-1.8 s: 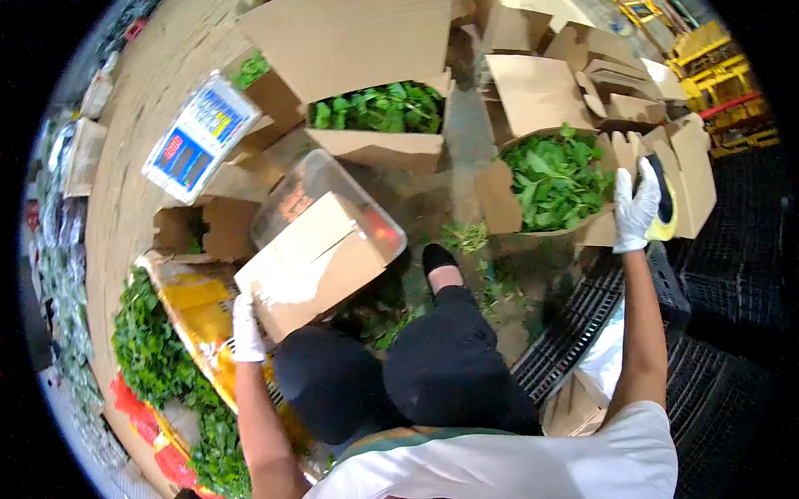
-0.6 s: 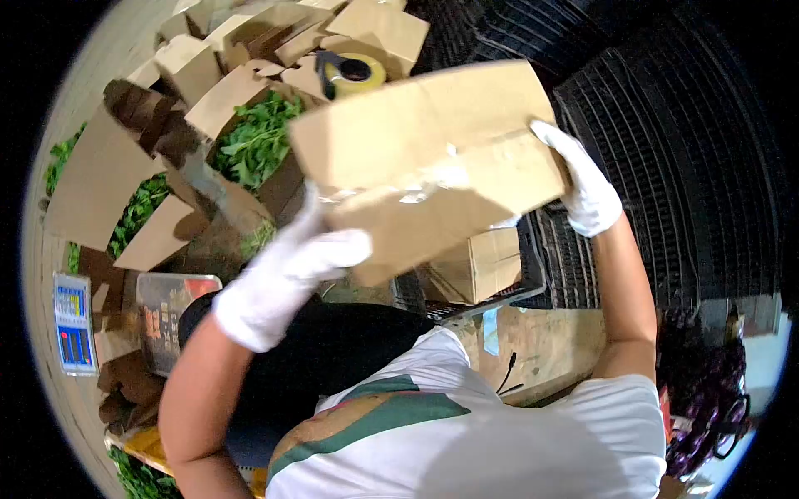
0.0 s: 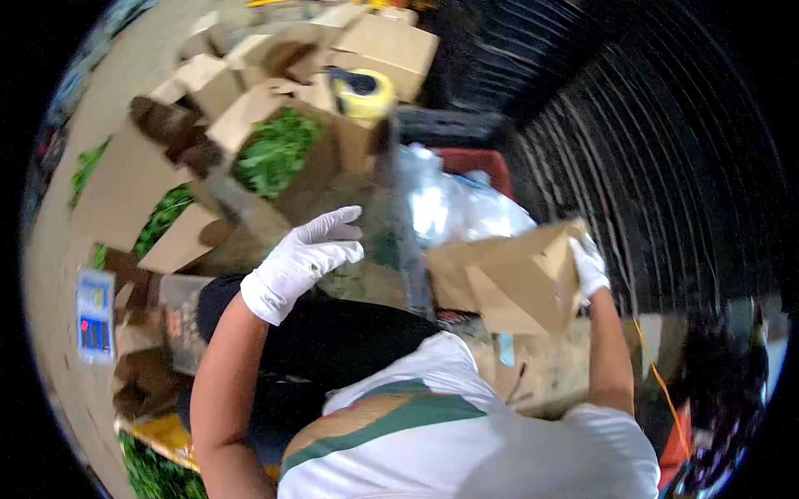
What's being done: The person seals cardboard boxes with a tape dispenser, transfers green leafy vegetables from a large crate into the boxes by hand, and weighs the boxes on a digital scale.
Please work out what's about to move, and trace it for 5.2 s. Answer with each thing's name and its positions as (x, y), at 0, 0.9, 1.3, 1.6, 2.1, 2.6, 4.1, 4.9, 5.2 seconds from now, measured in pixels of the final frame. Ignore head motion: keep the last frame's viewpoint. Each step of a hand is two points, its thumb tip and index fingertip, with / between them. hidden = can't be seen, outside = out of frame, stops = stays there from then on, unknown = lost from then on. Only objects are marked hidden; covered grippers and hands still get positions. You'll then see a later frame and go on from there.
cardboard box of leafy greens: (280, 155) (277, 158) (280, 176) (281, 193) (252, 193) (170, 329) (177, 342) (163, 357) (167, 349)
left hand: (351, 254)/(356, 212) (254, 186)/(240, 205) (257, 224)/(256, 229) (255, 239)/(256, 243) (218, 258)/(215, 260) (179, 391)/(176, 391) (203, 354)/(162, 327) (154, 403)/(147, 417) (193, 378)/(160, 374)
right hand: (569, 238)/(579, 230) (326, 128)/(340, 132) (329, 156)/(334, 159) (324, 156)/(325, 150) (306, 143)/(310, 144) (189, 265)/(192, 263) (173, 280)/(159, 274) (186, 338)/(160, 318) (187, 337)/(160, 318)

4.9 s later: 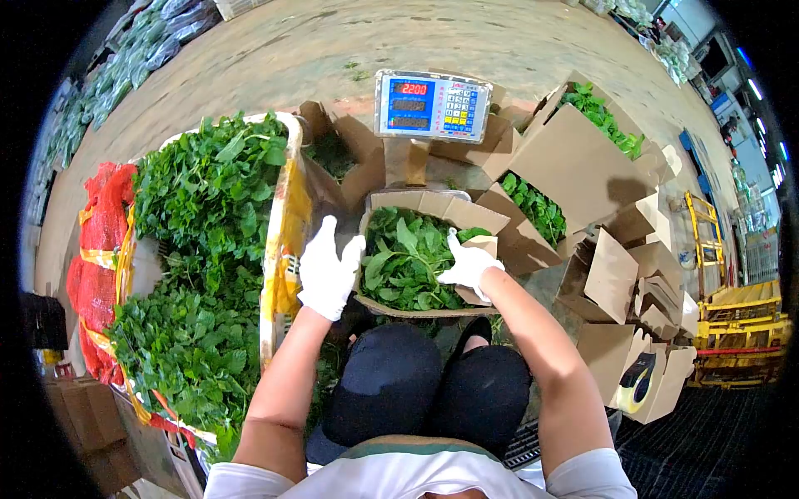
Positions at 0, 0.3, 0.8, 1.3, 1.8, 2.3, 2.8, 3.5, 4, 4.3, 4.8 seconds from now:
cardboard box of leafy greens: (422, 254) (429, 256) (431, 252) (433, 253) (435, 261) (442, 269) (442, 274) (443, 269) (446, 271) (451, 269) (454, 273)
left hand: (364, 244)/(333, 217) (417, 321)/(401, 251) (411, 278)/(380, 251) (401, 263)/(353, 232) (377, 215)/(387, 213) (438, 257)/(457, 235) (437, 265)/(457, 246) (438, 262)/(453, 241) (432, 256)/(447, 243) (435, 275)/(451, 243) (428, 302)/(456, 248)
right hand: (442, 282)/(453, 231) (442, 281)/(452, 230) (455, 266)/(453, 232) (441, 301)/(437, 276) (448, 297)/(456, 275) (448, 299)/(454, 276) (457, 303)/(472, 270) (455, 299)/(464, 263) (432, 305)/(437, 280) (431, 301)/(438, 281) (452, 322)/(451, 291)

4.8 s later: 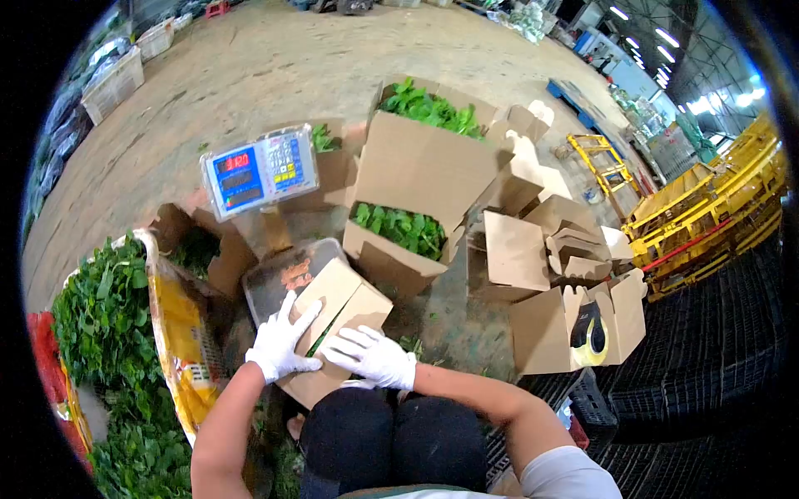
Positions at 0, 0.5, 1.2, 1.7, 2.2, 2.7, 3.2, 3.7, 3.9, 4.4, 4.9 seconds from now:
black tape dispenser with yellowish tape roll: (588, 334) (588, 334) (588, 334) (588, 334) (586, 325) (480, 295) (322, 310) (312, 312) (309, 313) (307, 315) (286, 324)
cardboard box of leafy greens: (330, 331) (320, 330) (304, 334) (327, 327) (307, 336) (303, 337) (289, 342) (269, 353) (241, 366) stops
left hand: (318, 366)/(320, 306) (311, 361)/(318, 304) (315, 379)/(312, 322) (308, 387)/(307, 325) (314, 384)/(306, 325) (314, 380)/(302, 327) (308, 382)/(299, 329) (267, 342)/(264, 324) (239, 333)/(260, 340) (243, 331)/(254, 347) (225, 355)/(231, 373)
right hand: (349, 377)/(332, 349) (347, 365)/(335, 321) (329, 341)/(324, 292) (475, 287)/(486, 287) (576, 337)/(586, 337) (525, 304)/(505, 282) (351, 288)/(336, 287) (334, 285)/(325, 285) (331, 287)/(323, 288) (332, 296)/(324, 286) (304, 303)/(300, 292)

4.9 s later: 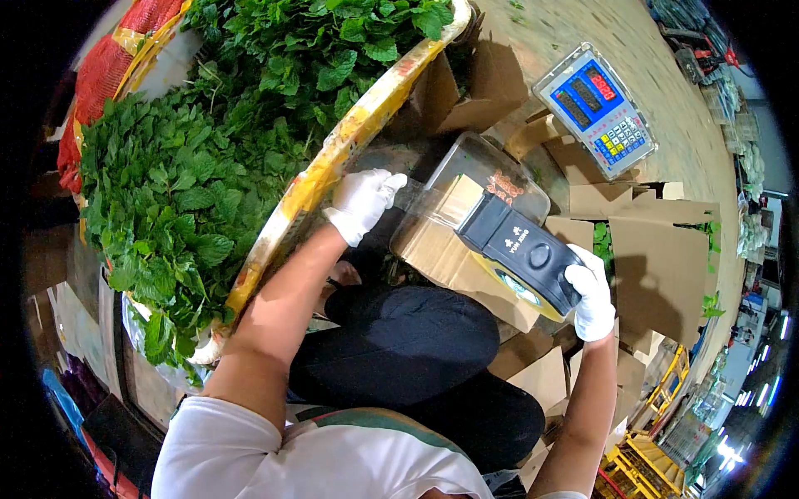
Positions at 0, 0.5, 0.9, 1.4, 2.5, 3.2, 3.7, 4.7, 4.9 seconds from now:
black tape dispenser with yellowish tape roll: (521, 256) (503, 250) (502, 249) (503, 248) (514, 256) (602, 346) (563, 318) (496, 309) (503, 318)
cardboard box of leafy greens: (462, 252) (454, 252) (454, 253) (447, 250) (475, 260) (515, 261) (521, 270) (520, 273) (524, 288)
left hand: (403, 179)/(384, 196) (429, 209)/(413, 222) (424, 191)/(413, 215) (379, 223)/(375, 229) (474, 196)/(484, 192) (480, 195)/(484, 191) (482, 194)/(486, 191) (488, 243)/(477, 241) (522, 215)/(527, 210)
right hand: (563, 274)/(559, 253) (548, 256)/(541, 255) (544, 258)/(535, 258) (541, 255)/(532, 256) (557, 258)/(551, 243) (625, 353)/(620, 348) (581, 315)/(586, 334) (520, 325)/(522, 339) (537, 326)/(530, 345)

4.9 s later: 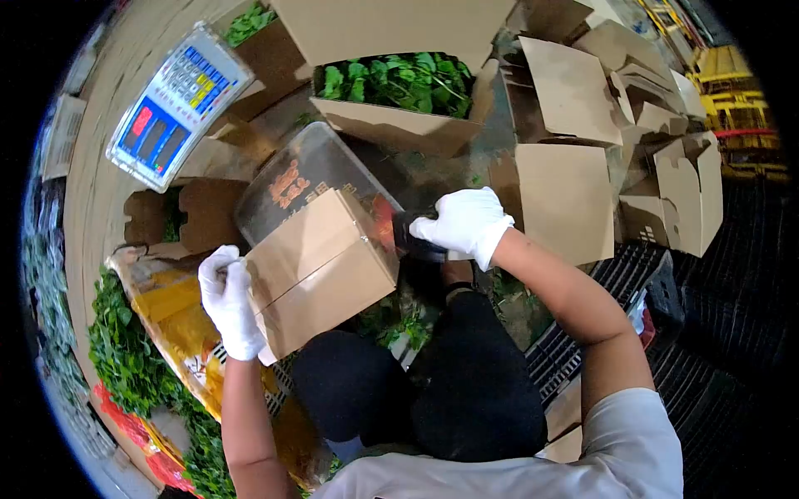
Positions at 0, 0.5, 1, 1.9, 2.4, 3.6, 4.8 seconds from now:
black tape dispenser with yellowish tape roll: (422, 237) (443, 220) (379, 190) (390, 223) stops
cardboard box of leafy greens: (318, 274) (292, 264) (283, 279) (619, 486) (653, 468) (633, 354) (633, 354)
empty cardboard box: (559, 202) (559, 202) (559, 202) (559, 202) (559, 202) (559, 202) (636, 217)
left hand: (238, 264)/(234, 256) (400, 273)/(378, 260) (218, 254)/(194, 223) outside outside/(634, 491) outside/(626, 490) (230, 457)/(233, 431)
right hand: (417, 227)/(456, 229) (457, 216)/(466, 227) (352, 225)/(377, 211) unknown

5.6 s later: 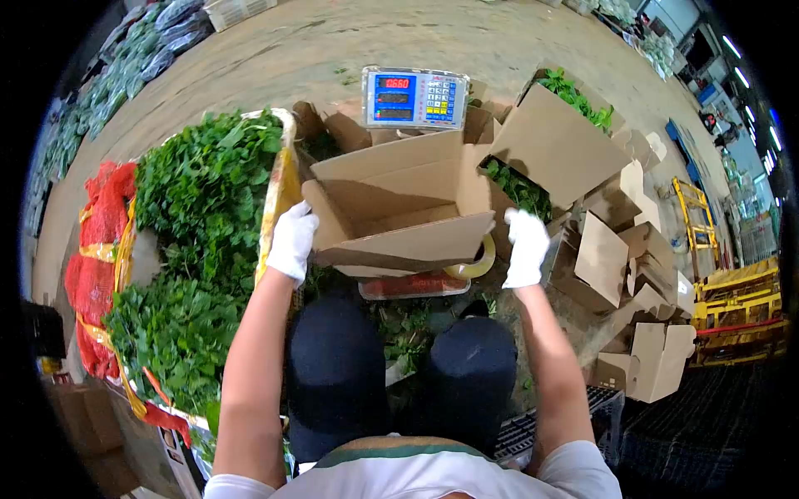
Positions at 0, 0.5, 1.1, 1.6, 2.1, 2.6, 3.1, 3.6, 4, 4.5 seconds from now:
black tape dispenser with yellowish tape roll: (472, 259) (470, 252) (552, 334) (538, 321) (556, 295) (554, 326) (550, 342) (561, 329) hidden hidden
empty cardboard box: (399, 208) (379, 222) (414, 226) (411, 218) stops
left hand: (316, 221)/(323, 207) (299, 231)/(292, 223) (355, 213)/(344, 203) (326, 210)/(322, 199) (311, 208)/(308, 197) (320, 206)/(314, 195) (326, 210)/(316, 198) (252, 240)/(241, 207) (84, 360)/(75, 343) (157, 385)/(155, 388)
right hand: (512, 219)/(509, 217) (471, 275)/(473, 269) (529, 345)/(546, 346) (552, 344)/(543, 331) (568, 321)/(562, 309) (533, 343)/(547, 344) (525, 349)/(542, 349) (543, 309)/(553, 297) (447, 262)/(436, 213) (420, 252)/(408, 214)

